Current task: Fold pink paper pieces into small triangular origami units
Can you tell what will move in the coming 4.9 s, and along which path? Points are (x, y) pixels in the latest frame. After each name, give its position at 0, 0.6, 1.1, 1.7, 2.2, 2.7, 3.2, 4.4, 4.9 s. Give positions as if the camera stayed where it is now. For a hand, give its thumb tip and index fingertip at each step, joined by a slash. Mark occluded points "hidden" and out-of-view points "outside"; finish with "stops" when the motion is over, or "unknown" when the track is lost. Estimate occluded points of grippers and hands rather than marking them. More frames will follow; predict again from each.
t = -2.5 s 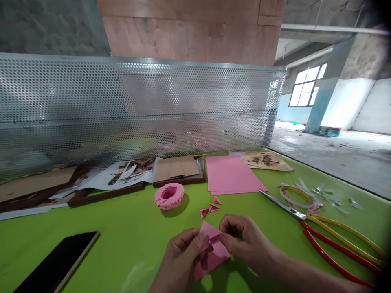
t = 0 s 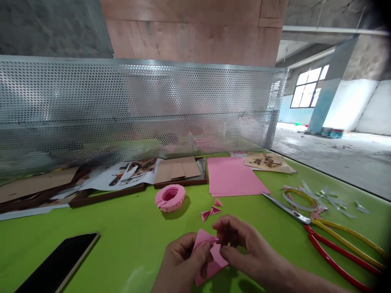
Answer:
pink paper folded into a triangle: (205, 239) (209, 244) (204, 240) (210, 242) (214, 231) (213, 233) (213, 239) (214, 230) (211, 230)
left hand: (214, 242)/(215, 248) (224, 247)/(224, 268) (215, 241)/(217, 246) (221, 241)/(222, 269) (208, 236)/(211, 249) (207, 237)/(206, 252) (212, 238)/(208, 260) (215, 244)/(217, 264) (211, 240)/(210, 255)
right hand: (222, 253)/(212, 235) (216, 247)/(225, 253) (224, 223)/(214, 239) (219, 243)/(226, 256) (221, 228)/(233, 242) (224, 225)/(220, 228) (221, 252)/(216, 261) (209, 247)/(219, 233) (211, 248)/(211, 230)

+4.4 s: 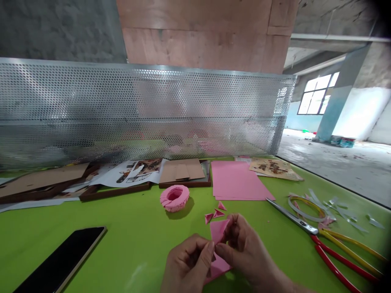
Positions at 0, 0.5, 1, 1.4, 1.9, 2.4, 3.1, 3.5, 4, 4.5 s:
pink paper folded into a triangle: (218, 231) (216, 231) (215, 240) (219, 248) (219, 243) (222, 245) (219, 250) (221, 243) (221, 244) (222, 238)
left hand: (220, 244)/(220, 265) (215, 240)/(214, 256) (212, 242)/(208, 256) (214, 243)/(213, 260) (217, 244)/(210, 260) (220, 245)/(217, 265) (221, 255)/(219, 271) (224, 246)/(226, 272) (224, 256)/(223, 274) (223, 248)/(221, 267)
right hand: (213, 247)/(224, 234) (215, 248)/(215, 231) (231, 249)/(218, 245) (233, 249)/(223, 249) (229, 251)/(219, 248) (229, 257)/(221, 258) (228, 257)/(224, 267) (226, 249)/(224, 254) (226, 250)/(226, 256) (226, 242)/(224, 228)

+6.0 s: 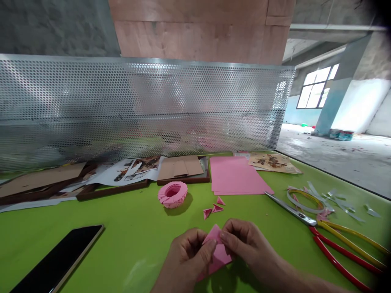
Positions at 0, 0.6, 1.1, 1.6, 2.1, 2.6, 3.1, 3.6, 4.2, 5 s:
pink paper folded into a triangle: (214, 237) (211, 240) (212, 241) (212, 242) (214, 242) (214, 246) (213, 239) (206, 234) (219, 237) (219, 239)
left hand: (222, 240)/(221, 252) (220, 244)/(221, 256) (215, 238)/(216, 246) (216, 241)/(214, 253) (220, 239)/(217, 261) (212, 234)/(209, 256) (208, 228)/(214, 254) (212, 234)/(213, 253) (226, 249)/(228, 262) (226, 245)/(226, 278)
right hand: (217, 234)/(226, 251) (214, 248)/(223, 260) (216, 249)/(221, 271) (214, 255)/(219, 270) (212, 259)/(215, 275) (211, 263)/(220, 275) (214, 251)/(219, 272) (216, 251)/(218, 257) (219, 230)/(222, 242) (217, 246)/(217, 249)

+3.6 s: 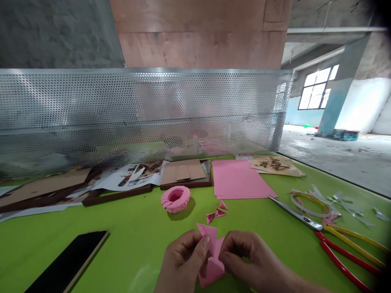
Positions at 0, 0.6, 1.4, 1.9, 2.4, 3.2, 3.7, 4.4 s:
pink paper folded into a triangle: (210, 238) (223, 242) (223, 244) (223, 245) (223, 245) (223, 249) (221, 252) (218, 241)
left hand: (216, 238)/(217, 258) (230, 255)/(233, 268) (230, 250)/(231, 285) unknown
right hand: (220, 257)/(222, 262) (222, 234)/(225, 247) (221, 251)/(221, 254) (221, 243)/(223, 259) (221, 248)/(222, 255) (226, 252)/(228, 260) (226, 255)/(222, 258) (237, 247)/(220, 230)

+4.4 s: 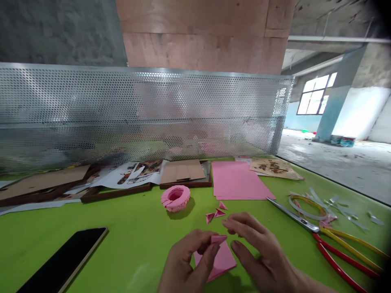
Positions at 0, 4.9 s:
left hand: (221, 245)/(227, 242) (222, 246)/(219, 272)
right hand: (237, 245)/(221, 228) (226, 233)/(223, 235)

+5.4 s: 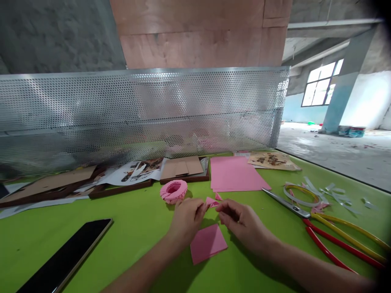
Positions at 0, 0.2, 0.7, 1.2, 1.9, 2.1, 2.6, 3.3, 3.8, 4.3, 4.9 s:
pink paper folded into a triangle: (211, 203) (209, 204) (203, 208) stops
small pink paper rectangle: (208, 243) (208, 243) (208, 243) (202, 243) (214, 199) (213, 200) (204, 225) (206, 219) stops
left hand: (207, 205)/(204, 222) (208, 201)/(206, 209) (201, 220)/(206, 223) unknown
right hand: (220, 215)/(216, 218) (220, 234)/(214, 236) (221, 252)/(213, 238) (216, 251)/(215, 249) (227, 200)/(226, 211) (225, 203)/(226, 215) (217, 216)/(223, 235) (217, 213)/(219, 230) (219, 219)/(212, 220) (229, 219)/(220, 220) (232, 223)/(218, 227)

